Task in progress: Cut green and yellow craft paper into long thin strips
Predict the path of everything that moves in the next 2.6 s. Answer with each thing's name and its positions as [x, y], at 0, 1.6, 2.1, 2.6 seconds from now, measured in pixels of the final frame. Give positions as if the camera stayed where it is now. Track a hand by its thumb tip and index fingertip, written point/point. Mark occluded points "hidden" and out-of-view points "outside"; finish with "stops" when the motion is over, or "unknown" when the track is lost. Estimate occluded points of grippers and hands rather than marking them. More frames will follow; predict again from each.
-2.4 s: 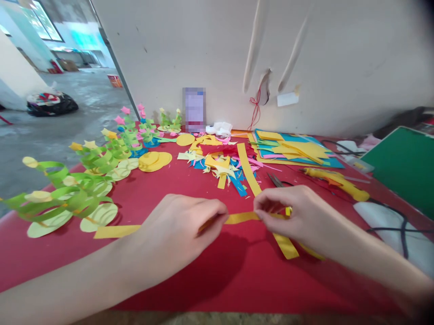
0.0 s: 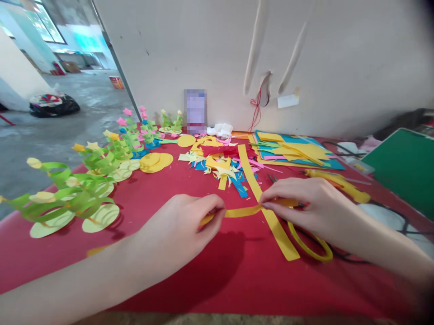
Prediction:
long yellow paper strip: [227, 214] [290, 170] [317, 158] [259, 178]
left hand: [218, 215]/[222, 214] [212, 199]/[213, 204] [210, 198]/[208, 201] [235, 225]/[238, 201]

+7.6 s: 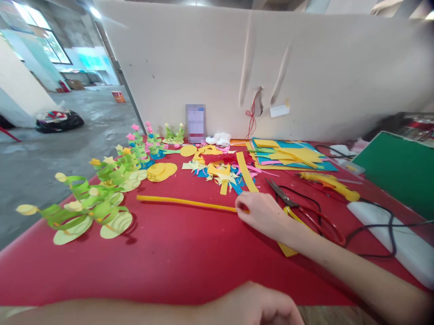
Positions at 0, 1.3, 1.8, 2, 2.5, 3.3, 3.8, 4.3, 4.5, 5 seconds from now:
long yellow paper strip: [203, 205] [230, 213] [239, 228] [238, 216] [204, 152] [223, 169] [202, 162] [212, 188] [212, 190] [213, 196]
scissors with yellow and red handles: [297, 209] [297, 209] [309, 213] [332, 191] [297, 218] [298, 217] [288, 224] [265, 226] [260, 224] [258, 224]
right hand: [242, 206]/[241, 213] [280, 215]/[275, 212] [306, 226]/[302, 203] [306, 206]/[309, 203] [287, 252]/[258, 234] [283, 242]/[266, 244] [280, 247]/[256, 239] [266, 244]/[246, 246] [263, 243]/[243, 244] [268, 248]/[251, 254]

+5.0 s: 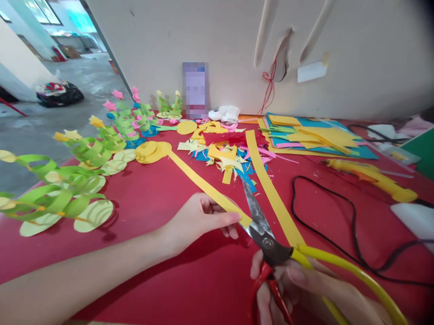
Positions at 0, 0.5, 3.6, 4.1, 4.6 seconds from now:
long yellow paper strip: [209, 190] [210, 192] hidden [222, 185] [215, 180]
right hand: [282, 267]/[258, 273] [282, 270]/[268, 280] unknown

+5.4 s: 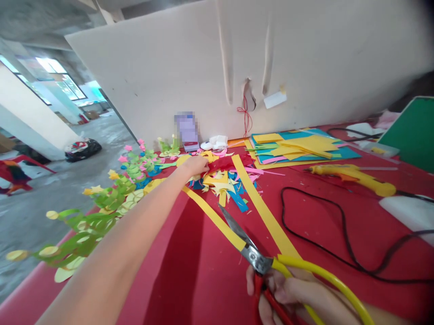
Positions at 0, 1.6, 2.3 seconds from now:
left hand: [208, 169]/[207, 165] [206, 167]/[205, 164] [202, 221]/[214, 236]
right hand: [280, 299]/[254, 295] [277, 293]/[257, 296] [269, 278]/[253, 300]

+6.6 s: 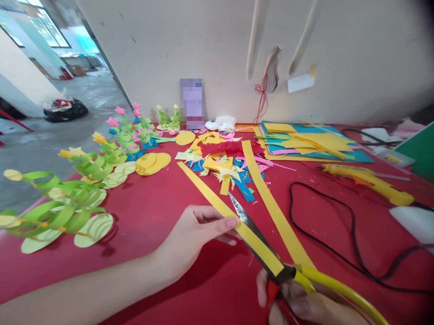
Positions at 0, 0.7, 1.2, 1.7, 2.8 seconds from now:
long yellow paper strip: [226, 211] [227, 214] [232, 220] [234, 214] [230, 212]
left hand: [238, 220]/[243, 222] [239, 224]/[244, 225] [246, 231]/[252, 229] [233, 207]/[242, 204] [236, 216]/[239, 221]
right hand: [290, 295]/[263, 302] [278, 281]/[267, 310] unknown

